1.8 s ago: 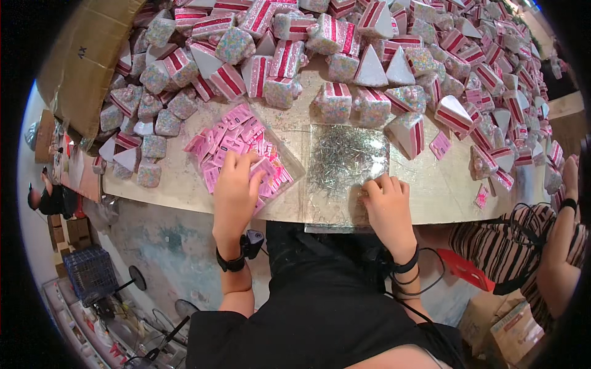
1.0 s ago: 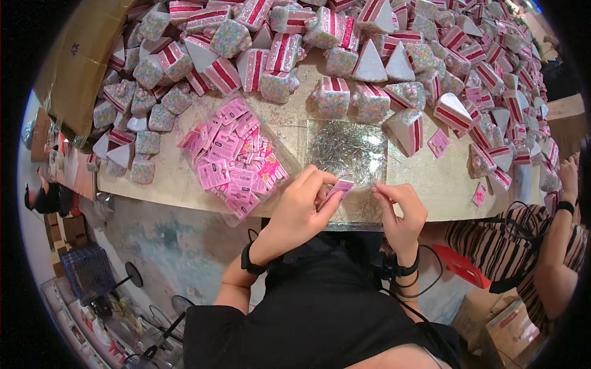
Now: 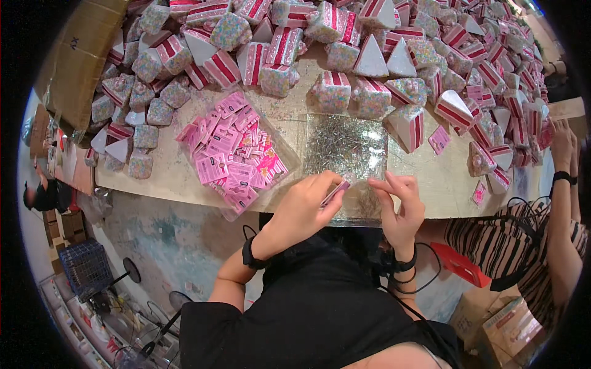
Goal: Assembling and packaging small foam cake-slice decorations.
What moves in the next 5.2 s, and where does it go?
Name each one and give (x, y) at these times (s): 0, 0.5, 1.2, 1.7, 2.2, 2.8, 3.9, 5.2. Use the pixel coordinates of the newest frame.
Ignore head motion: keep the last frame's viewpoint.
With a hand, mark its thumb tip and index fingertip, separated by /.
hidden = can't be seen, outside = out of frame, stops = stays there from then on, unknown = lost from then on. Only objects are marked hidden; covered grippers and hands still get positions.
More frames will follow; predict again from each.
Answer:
pink paper hang tag: (335, 193) (334, 192) (333, 194) (337, 196) (350, 199) (348, 210) hidden hidden
thin silver hanging string: (361, 182) (356, 184) (356, 187) (357, 189) (360, 194) hidden hidden hidden
left hand: (341, 197)/(340, 184) (342, 194)/(340, 182) (339, 195)/(337, 185) (345, 197)/(344, 185) (343, 215)/(350, 206) (342, 207)/(343, 198) (332, 213)/(344, 205) (338, 205)/(336, 213)
right hand: (379, 191)/(384, 171) (368, 198)/(368, 173) (375, 195)/(370, 172) (368, 198)/(374, 178) (368, 197)/(370, 171) (353, 207)/(347, 186) (341, 221)/(340, 220) (351, 215)/(351, 206)

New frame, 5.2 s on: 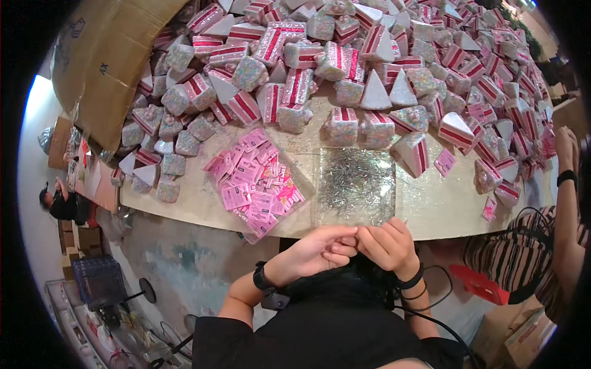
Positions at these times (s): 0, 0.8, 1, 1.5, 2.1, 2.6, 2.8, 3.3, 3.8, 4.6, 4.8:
pink paper hang tag: hidden hidden hidden hidden hidden hidden hidden hidden (382, 228) (373, 270) (377, 271)
foam cake slice with sprinkles: (342, 125) (332, 130) (338, 122) (327, 154) (353, 196) (347, 195) (333, 196) (339, 210) (333, 207) (354, 214) (356, 212)
left hand: (351, 228)/(348, 235) (329, 141)/(345, 129) (338, 137)/(337, 120) (281, 122)/(330, 131) (311, 176)/(364, 176) (308, 186)/(350, 174) (328, 233)/(313, 177) (342, 247)/(314, 192) (333, 231)/(310, 190) (347, 232)/(336, 195) (349, 237)/(336, 195)
right hand: (363, 237)/(362, 227) (411, 239)/(410, 236) (407, 235)/(405, 232) (392, 239)/(393, 237) (371, 225)/(372, 220) (364, 224)/(367, 218) (368, 230)/(368, 223) (370, 243)/(367, 236) (362, 239)/(362, 229) (371, 260)/(369, 246) (376, 255)/(371, 247)

